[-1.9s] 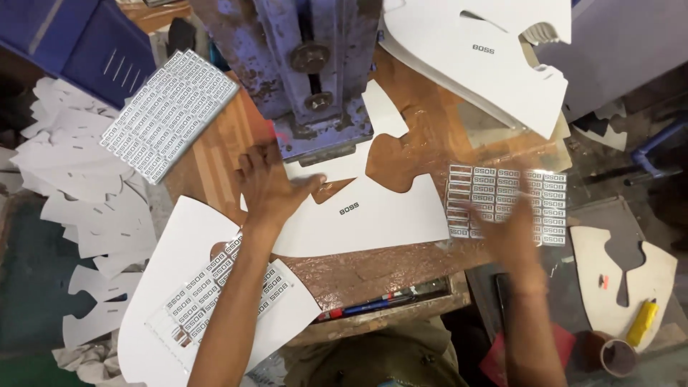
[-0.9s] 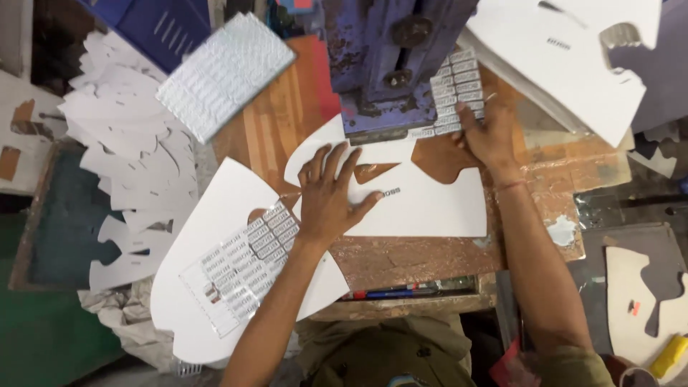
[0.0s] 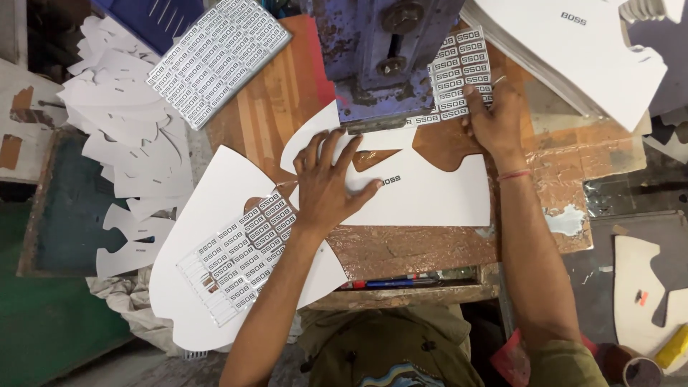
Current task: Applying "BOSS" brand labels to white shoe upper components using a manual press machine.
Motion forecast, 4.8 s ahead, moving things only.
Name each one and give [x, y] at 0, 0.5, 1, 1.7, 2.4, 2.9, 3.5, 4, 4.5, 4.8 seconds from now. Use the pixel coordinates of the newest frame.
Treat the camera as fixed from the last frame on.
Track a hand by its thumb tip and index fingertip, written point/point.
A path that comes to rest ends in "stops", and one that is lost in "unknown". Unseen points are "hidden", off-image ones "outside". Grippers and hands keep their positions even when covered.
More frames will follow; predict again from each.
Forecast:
clear BOSS label sheet: [447, 80] [449, 79] [446, 78] [446, 85] [446, 85] [446, 85] [339, 142] [228, 201] [230, 191] [230, 191]
clear BOSS label sheet: [239, 258] [239, 258] [239, 258] [281, 299] [385, 266] [483, 192] [550, 227] stops
white shoe upper: [226, 253] [226, 253] [226, 253] [276, 275] [357, 213] [65, 119] hidden hidden hidden hidden
white shoe upper: [387, 170] [388, 167] [384, 163] [385, 173] [385, 173] [385, 173] [340, 222] [250, 294] [242, 281] [242, 281]
white shoe upper: [575, 18] [575, 18] [575, 18] [575, 18] [575, 18] [575, 18] outside [492, 160] [394, 187] [394, 172]
left hand: [380, 184]/[357, 139] [380, 184]/[356, 138] [380, 185]/[357, 137] [236, 276]/[220, 254] [326, 198]/[312, 163] [217, 192]/[196, 169] [282, 173]/[271, 159] [277, 195]/[289, 168] [381, 176]/[345, 119] [374, 148]/[343, 106]
right hand: [467, 85]/[472, 91] [466, 83]/[470, 89] [466, 88]/[467, 94] [427, 261]/[449, 194] [449, 256]/[442, 248] [534, 189]/[539, 187] [556, 72]/[596, 33] [518, 201]/[508, 185] [423, 181]/[435, 134] [425, 161]/[441, 117]

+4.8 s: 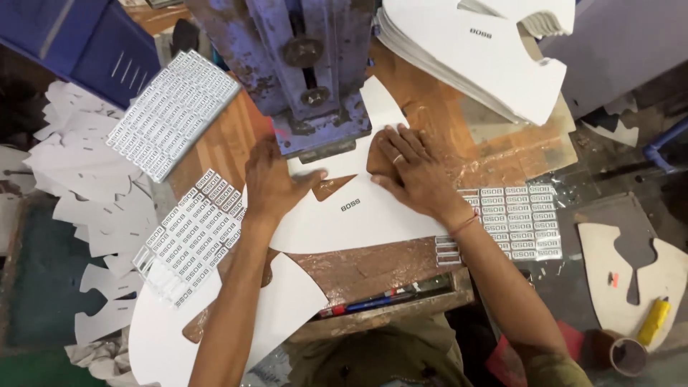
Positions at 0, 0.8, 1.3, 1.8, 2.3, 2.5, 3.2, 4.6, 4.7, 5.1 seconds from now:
clear BOSS label sheet: [191, 234] [191, 234] [191, 234] [191, 234] [191, 234] [191, 234] [212, 293] [470, 202] [492, 196] [488, 208]
clear BOSS label sheet: [502, 225] [379, 208] [360, 173] [362, 174] [362, 174] [363, 176] [352, 168] [352, 168] [352, 168] [277, 224]
white shoe upper: [215, 322] [215, 322] [215, 322] [215, 322] [215, 322] [215, 322] [231, 356] outside outside hidden
white shoe upper: [346, 196] [306, 178] [335, 205] [337, 205] [338, 204] [340, 206] [329, 200] [329, 200] [335, 192] [271, 241]
left hand: [325, 176]/[292, 142] [305, 214]/[300, 182] [304, 213]/[300, 176] [305, 211]/[301, 174] [304, 212]/[301, 175] [304, 211]/[301, 175] [175, 332]/[162, 299] [255, 177]/[226, 150] [280, 151]/[260, 136] [214, 233]/[193, 226]
right hand: [373, 182]/[381, 140] [441, 200]/[443, 187] [395, 161]/[398, 144] [394, 160]/[399, 142] [394, 159]/[398, 141] [396, 160]/[401, 143] [376, 256]/[396, 192] [498, 193]/[508, 193] [523, 194]/[538, 199] [450, 96]/[482, 44]

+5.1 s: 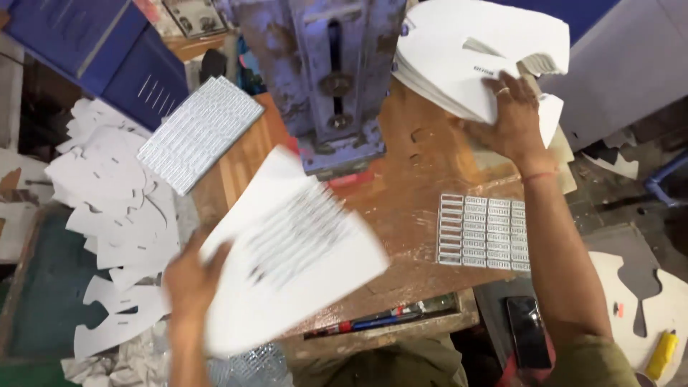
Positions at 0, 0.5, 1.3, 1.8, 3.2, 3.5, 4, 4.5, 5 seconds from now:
clear BOSS label sheet: [492, 233] [492, 233] [492, 233] [501, 235] [369, 201] [370, 202] [368, 204] [363, 199] [363, 199]
clear BOSS label sheet: [292, 242] [224, 307] [224, 307] [224, 307] [224, 307] [224, 307] [224, 307] [224, 307] [327, 285]
white shoe upper: [285, 258] [215, 311] [212, 308] [212, 308] [212, 308] [212, 308] [212, 308] [212, 308] [315, 274]
white shoe upper: [484, 59] [483, 75] [352, 216] [360, 214] [347, 228] [348, 227] [350, 229] [294, 186] [294, 186]
left hand: [231, 247]/[211, 239] [285, 258]/[260, 220] [336, 207]/[299, 166] [339, 205]/[316, 177] [314, 231]/[314, 195] [315, 232]/[314, 195] [315, 233]/[314, 197] [236, 252]/[201, 224] [293, 257]/[274, 241]
right hand: [463, 130]/[494, 86] [527, 92]/[536, 90] [376, 210]/[381, 172] [491, 242]/[521, 218] [407, 192]/[410, 178] [405, 193]/[410, 178] [406, 195]/[410, 179] [432, 223]/[438, 198] [360, 269]/[372, 216]

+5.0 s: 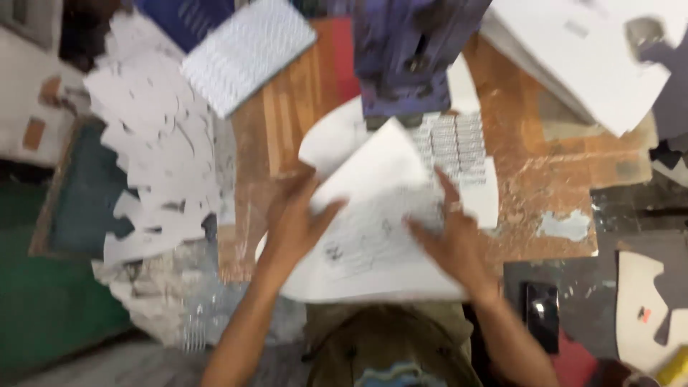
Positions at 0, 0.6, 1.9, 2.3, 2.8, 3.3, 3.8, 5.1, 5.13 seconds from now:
clear BOSS label sheet: [441, 151] [441, 151] [290, 223] [269, 237] stops
clear BOSS label sheet: [371, 239] [440, 250] [562, 230] [562, 230] [562, 230] [562, 230] [539, 231] [427, 147] [427, 146]
white shoe upper: [360, 226] [376, 220] [136, 73] stops
white shoe upper: [349, 129] [349, 129] [279, 227] [251, 237] stops
white shoe upper: [575, 27] [575, 27] [591, 33] [432, 179] [408, 189] [406, 181] [398, 177] stops
left hand: [339, 205]/[321, 185] [347, 195]/[334, 178] [228, 221]/[208, 218] [318, 165]/[330, 150] [399, 177]/[363, 117] [390, 163]/[362, 116] [381, 187]/[380, 152] [367, 180]/[369, 141] [367, 179]/[369, 141]
right hand: [406, 229]/[430, 175] [489, 239]/[485, 232] [570, 81]/[593, 70] [476, 252]/[460, 222] [434, 185]/[450, 141] [472, 193]/[507, 146] [592, 227]/[615, 221] [462, 144]/[475, 117] [462, 144]/[477, 115]

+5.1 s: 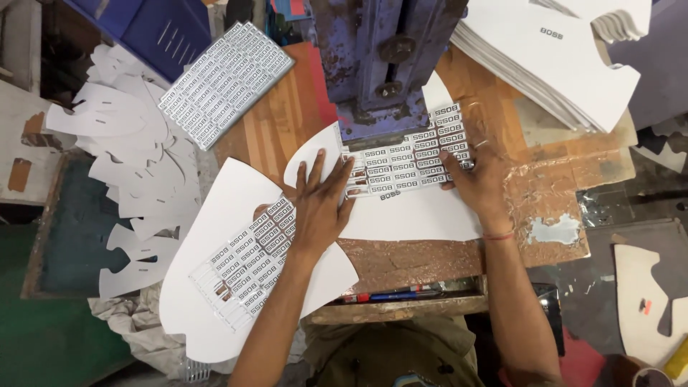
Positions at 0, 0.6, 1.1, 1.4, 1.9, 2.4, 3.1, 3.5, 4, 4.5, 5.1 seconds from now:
clear BOSS label sheet: [249, 263] [249, 263] [249, 263] [255, 296] [368, 252] [474, 220] [530, 220] [556, 232] stops
clear BOSS label sheet: [409, 156] [413, 155] [410, 157] [408, 155] [408, 155] [408, 155] [408, 155] [292, 225] [248, 272] [230, 259] [230, 259]
white shoe upper: [234, 263] [234, 263] [234, 263] [250, 296] [355, 244] [306, 252] [102, 114] stops
white shoe upper: [384, 188] [386, 186] [386, 188] [386, 188] [386, 188] [386, 188] [380, 185] [285, 244] [241, 272] [224, 270] [224, 270]
white shoe upper: [550, 26] [550, 26] [550, 26] [550, 26] [550, 26] [550, 26] [550, 26] [556, 16] outside [408, 252] [396, 186]
left hand: [352, 195]/[349, 157] [354, 195]/[351, 158] [311, 207]/[292, 176] [211, 291]/[189, 278] [343, 214]/[319, 193] [250, 245]/[234, 222] [333, 131]/[317, 120] [222, 241]/[202, 238] [293, 229]/[271, 196] [390, 238]/[356, 180] [376, 165]/[340, 127]
right hand: [442, 151]/[454, 121] [445, 151]/[454, 127] [460, 172]/[467, 155] [462, 244]/[469, 212] [403, 226]/[418, 228] [519, 206]/[520, 195] [568, 179]/[578, 178] [527, 92]/[555, 60] [653, 50]/[658, 54] [444, 245]/[451, 202] [428, 170]/[442, 130]

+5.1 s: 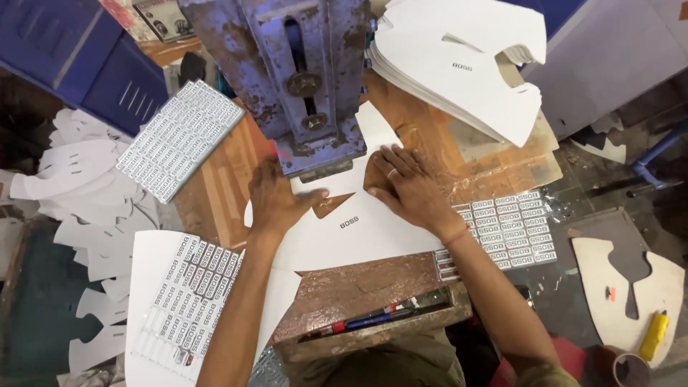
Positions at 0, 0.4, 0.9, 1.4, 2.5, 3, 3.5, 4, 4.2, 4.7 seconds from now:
clear BOSS label sheet: [497, 234] [533, 252] [350, 206] [345, 191] [339, 195] [325, 198] stops
clear BOSS label sheet: [193, 301] [193, 301] [193, 301] [193, 301] [193, 301] [191, 368] [303, 273] [369, 288] [439, 217] [472, 224]
white shoe upper: [193, 312] [193, 312] [193, 312] [193, 312] [193, 312] [198, 373] [303, 283] [282, 281] [130, 325] [19, 200]
white shoe upper: [344, 212] [336, 215] [328, 225] [322, 223] [321, 225] [255, 192] [255, 192] [255, 192] [255, 192] [302, 236]
left hand: [327, 195]/[290, 164] [320, 227]/[303, 194] [304, 233]/[290, 193] [298, 232]/[293, 194] [298, 233]/[292, 195] [142, 351]/[128, 341] [292, 225]/[276, 214] [266, 240]/[260, 219] [194, 285]/[190, 261] [272, 184]/[247, 168]
right hand: [373, 194]/[380, 156] [565, 250]/[570, 249] [390, 188]/[388, 173] [387, 176]/[389, 161] [388, 179]/[387, 164] [409, 271]/[409, 240] [341, 250]/[343, 222] [424, 262]/[419, 259] [475, 219]/[484, 216] [488, 197]/[497, 186]

